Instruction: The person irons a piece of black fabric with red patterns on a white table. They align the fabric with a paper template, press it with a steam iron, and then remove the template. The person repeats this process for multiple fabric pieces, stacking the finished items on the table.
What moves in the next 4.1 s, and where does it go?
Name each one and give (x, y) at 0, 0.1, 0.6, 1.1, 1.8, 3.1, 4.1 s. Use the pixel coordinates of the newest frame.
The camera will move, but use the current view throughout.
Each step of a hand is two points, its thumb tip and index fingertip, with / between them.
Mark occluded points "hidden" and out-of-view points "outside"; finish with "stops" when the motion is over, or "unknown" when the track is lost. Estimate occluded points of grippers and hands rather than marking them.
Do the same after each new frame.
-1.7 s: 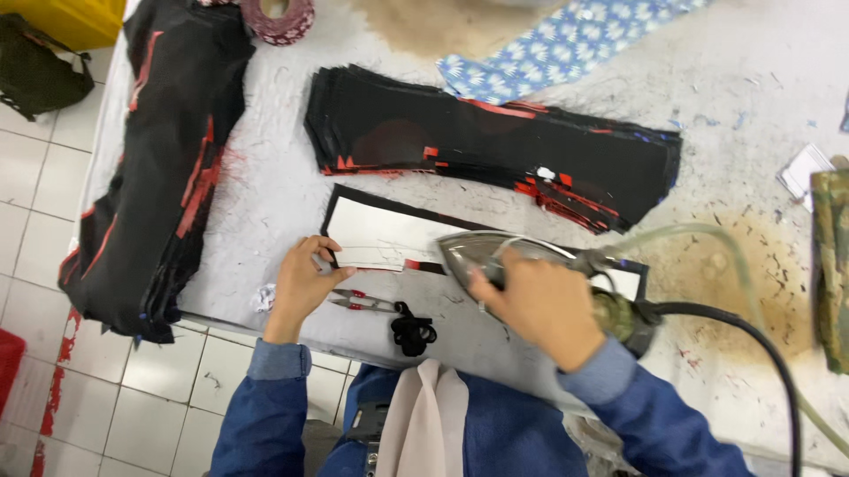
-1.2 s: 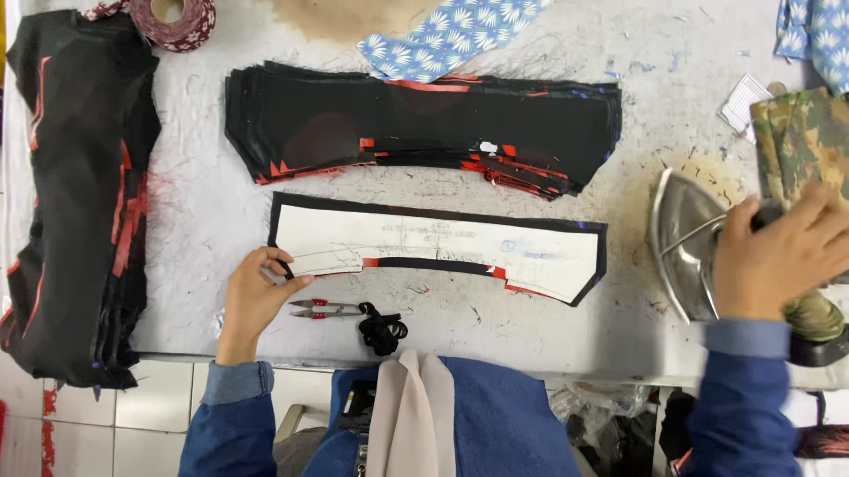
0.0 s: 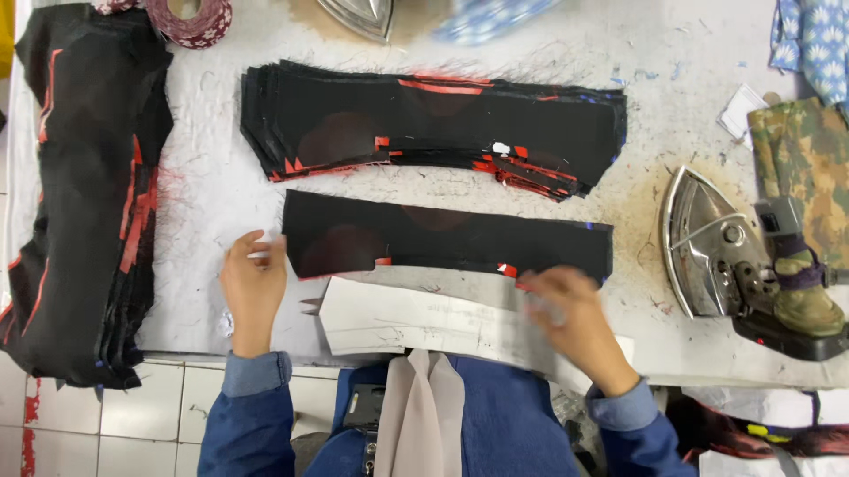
black fabric piece with red pattern: (447, 238) (445, 238) (464, 188) (445, 120) stops
black fabric piece with red pattern: (86, 192) (86, 192) (86, 192) (86, 192) (5, 220) (452, 286) (483, 271)
left hand: (282, 245)/(264, 237) (294, 242)/(271, 237) (275, 197)/(271, 163) (202, 177)/(190, 155) (27, 264)/(62, 280) (326, 302)/(354, 275) (399, 295)/(384, 260)
right hand: (529, 307)/(522, 279) (567, 278)/(586, 262) (619, 183)/(639, 177) (564, 177)/(604, 155) (576, 173)/(583, 153) (554, 299)/(585, 275) (443, 314)/(433, 310)

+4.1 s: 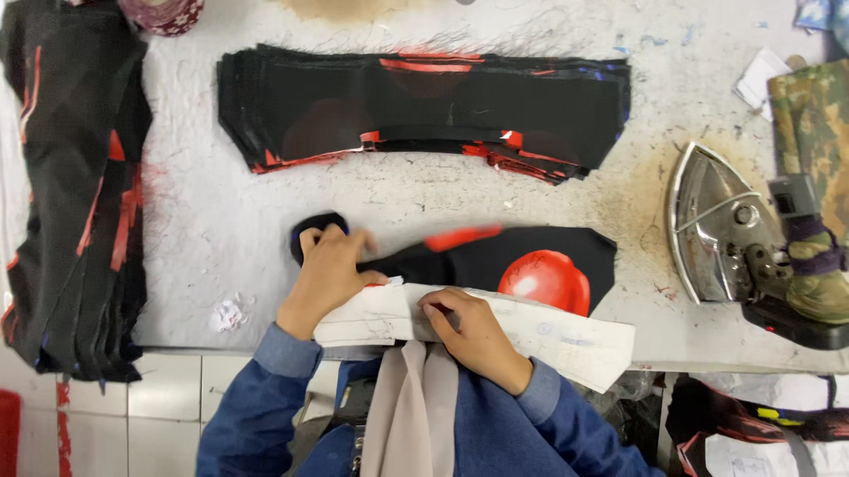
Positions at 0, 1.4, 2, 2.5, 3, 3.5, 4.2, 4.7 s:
black fabric piece with red pattern: (471, 261) (494, 282) (493, 285) (492, 285) (491, 283) (490, 284) (472, 276) (442, 277)
small white sticker: hidden hidden hidden hidden (459, 348) (457, 321) (491, 306) hidden
left hand: (386, 287)/(371, 252) (443, 351)/(427, 339) (444, 359)/(428, 337) (442, 358)/(428, 345) (452, 344)/(421, 340) (451, 337)/(414, 342) (413, 327)/(394, 287) (324, 333)/(331, 329)
right hand: (429, 307)/(419, 302) (461, 362)/(456, 338) (462, 366)/(456, 356) (461, 364)/(466, 366) (466, 338)/(462, 346) (469, 318)/(465, 334) (500, 303)/(495, 302) (439, 325)/(431, 328)

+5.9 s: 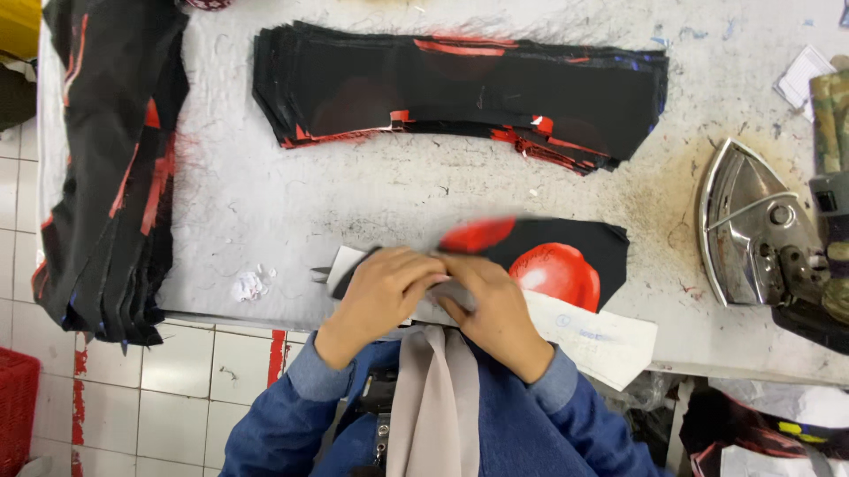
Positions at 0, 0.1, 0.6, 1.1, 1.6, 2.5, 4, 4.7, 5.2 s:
black fabric piece with red pattern: (497, 254) (491, 280) (454, 274) (443, 324) (448, 328) (456, 324) (458, 325) (462, 325) (460, 289)
small white sticker: hidden (435, 274) (446, 303) (462, 346) (463, 330) hidden (481, 353) hidden hidden
left hand: (440, 271)/(441, 271) (445, 286)/(446, 268) (441, 290)/(452, 281) (448, 344)/(453, 347) (454, 341)/(461, 333) (456, 353)/(469, 346) (458, 369)/(477, 361) (467, 363)/(479, 351) (437, 315)/(452, 299)
right hand: (450, 291)/(447, 263) (450, 288)/(444, 272) (442, 316)/(445, 280) (470, 359)/(469, 340) (470, 351)/(466, 327) (476, 358)/(472, 341) (483, 370)/(484, 362) (490, 341)/(487, 348) (532, 297)/(526, 303)

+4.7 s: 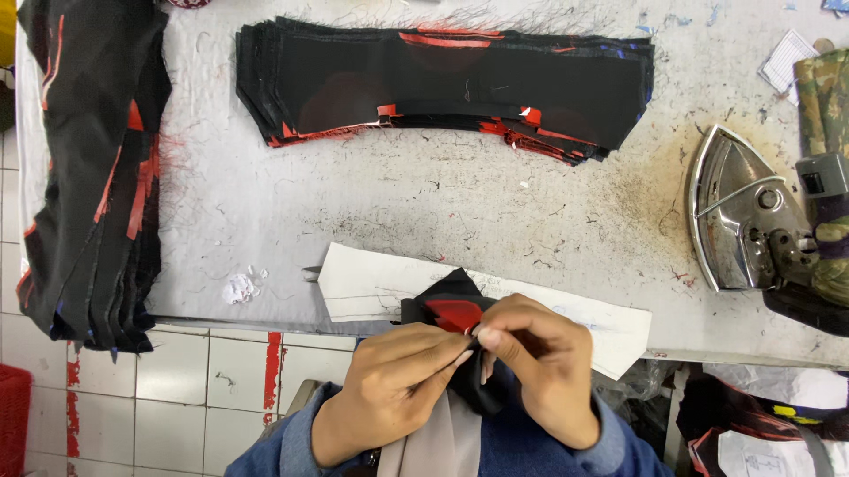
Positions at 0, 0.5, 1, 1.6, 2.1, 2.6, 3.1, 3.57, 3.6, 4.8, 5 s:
black fabric piece with red pattern: (455, 318) (453, 283) (424, 258) (401, 254) (401, 254) (401, 254) (401, 254) (401, 254) (401, 254) (443, 299) (445, 308)
left hand: (460, 355)/(472, 343) (429, 309)/(444, 292) (412, 286)/(408, 259) (463, 367)/(459, 361) (459, 362)/(465, 370) (462, 365)/(467, 366) (452, 351)/(465, 371) (395, 328)/(401, 337) (370, 309)/(374, 316) (422, 286)/(422, 263) (395, 315)/(396, 298)
right hand: (483, 332)/(481, 339) (524, 286)/(519, 293) (532, 300)/(513, 239) (457, 366)/(437, 261) (459, 375)/(431, 269) (462, 368)/(433, 276) (461, 372)/(433, 279) (495, 318)/(455, 262) (496, 309)/(459, 260) (465, 280)/(461, 271) (496, 311)/(499, 307)

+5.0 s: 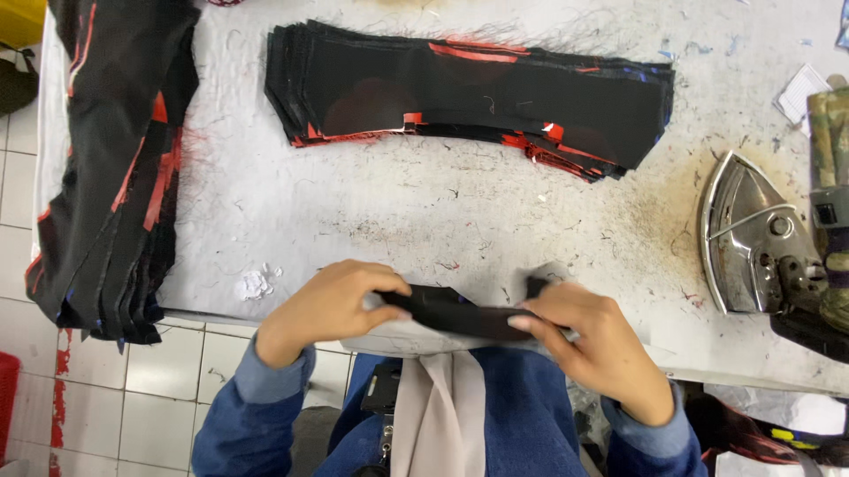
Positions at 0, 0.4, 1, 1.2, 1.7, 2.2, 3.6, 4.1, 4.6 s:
black fabric piece with red pattern: (462, 315) (458, 338) (452, 234) (534, 230) (558, 206) (653, 215) (497, 198) (498, 185) (475, 166)
left hand: (411, 320)/(411, 303) (311, 296)/(281, 288) (325, 244)/(350, 231) (381, 247)/(388, 233) (411, 300)/(391, 251) (473, 308)/(472, 206) (334, 191)/(341, 168) (314, 187)/(313, 176) (345, 193)/(342, 180)
right hand: (515, 321)/(517, 317) (610, 328)/(621, 324) (509, 245)/(533, 204) (417, 290)/(440, 263) (649, 227)/(595, 178) (669, 268)/(624, 227) (644, 234)/(653, 247) (650, 223)/(667, 222) (597, 252)/(603, 235)

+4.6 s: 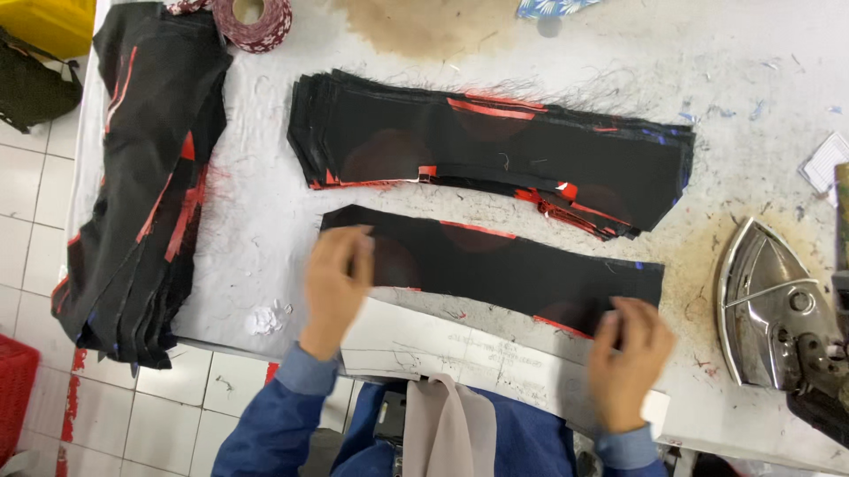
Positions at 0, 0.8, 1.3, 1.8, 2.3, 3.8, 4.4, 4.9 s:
white paper template: (491, 360) (493, 345) (482, 270) (484, 272) (488, 271) (490, 269) (486, 270) (480, 270)
left hand: (360, 243)/(359, 229) (359, 317)/(342, 309) (357, 250)/(331, 251) (359, 254)/(333, 250) (367, 257)/(340, 252) (362, 253)/(334, 246) (361, 252)/(323, 249) (382, 294)/(383, 267)
right hand: (611, 316)/(618, 298) (633, 409)/(649, 398) (621, 298)/(635, 326) (623, 303)/(637, 322) (634, 299)/(647, 306) (591, 337)/(600, 315) (586, 340)/(592, 316) (585, 340)/(591, 316)

